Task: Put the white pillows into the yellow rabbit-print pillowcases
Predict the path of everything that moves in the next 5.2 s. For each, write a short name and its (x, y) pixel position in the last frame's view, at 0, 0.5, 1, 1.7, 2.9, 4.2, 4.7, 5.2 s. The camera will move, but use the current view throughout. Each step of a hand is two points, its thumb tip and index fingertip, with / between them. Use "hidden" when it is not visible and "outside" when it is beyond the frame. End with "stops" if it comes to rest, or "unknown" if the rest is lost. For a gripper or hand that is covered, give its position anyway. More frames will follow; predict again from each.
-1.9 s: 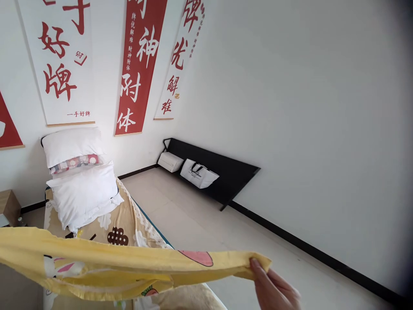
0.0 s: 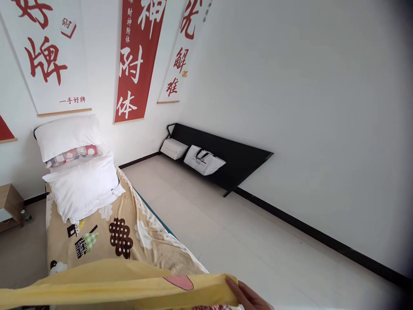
yellow rabbit-print pillowcase: (116, 286) (121, 273) (116, 248) (115, 246) (116, 247) (122, 251) (119, 251) (119, 256)
right hand: (225, 277)/(222, 277) (181, 237)/(184, 244) unknown

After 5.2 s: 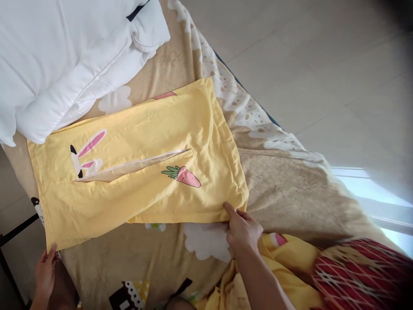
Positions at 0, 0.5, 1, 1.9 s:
yellow rabbit-print pillowcase: (137, 164) (137, 168) (135, 170) (134, 173)
left hand: (54, 245)/(53, 247) (49, 244)/(41, 242) (113, 198)/(113, 183) (136, 181)/(134, 174)

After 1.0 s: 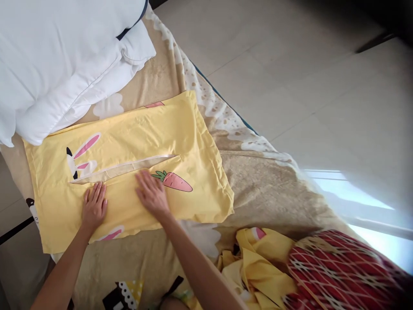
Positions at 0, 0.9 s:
left hand: (107, 198)/(107, 183) (128, 181)/(127, 174)
right hand: (139, 188)/(137, 175) (188, 199)/(199, 186)

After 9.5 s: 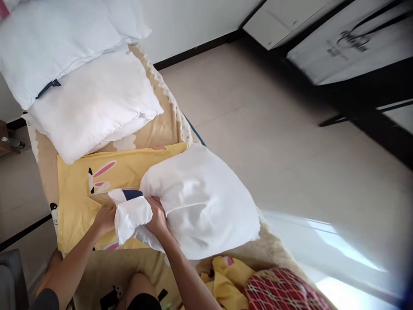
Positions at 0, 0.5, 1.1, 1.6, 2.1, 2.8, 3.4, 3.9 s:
yellow rabbit-print pillowcase: hidden hidden (91, 193) (91, 194) (93, 188) (113, 177) (107, 186) (102, 186)
white pillow: (197, 202) (172, 199) (175, 199) (177, 198) (177, 197) (180, 208) (182, 203) (177, 201)
right hand: (143, 208)/(144, 215) (110, 195)/(109, 198) (111, 205)/(108, 204) (110, 194)/(109, 194) (119, 204)/(109, 195) (124, 204)/(121, 206) (121, 173)/(118, 169) (141, 247)/(123, 236)

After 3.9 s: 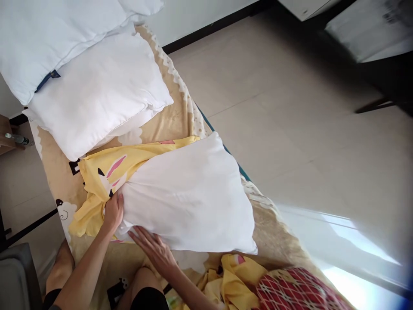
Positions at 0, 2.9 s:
yellow rabbit-print pillowcase: (106, 183) (102, 200)
white pillow: (187, 198) (178, 210)
left hand: (121, 193)/(120, 185) (144, 260)/(144, 287)
right hand: (147, 244)/(129, 233) (222, 193)/(216, 188)

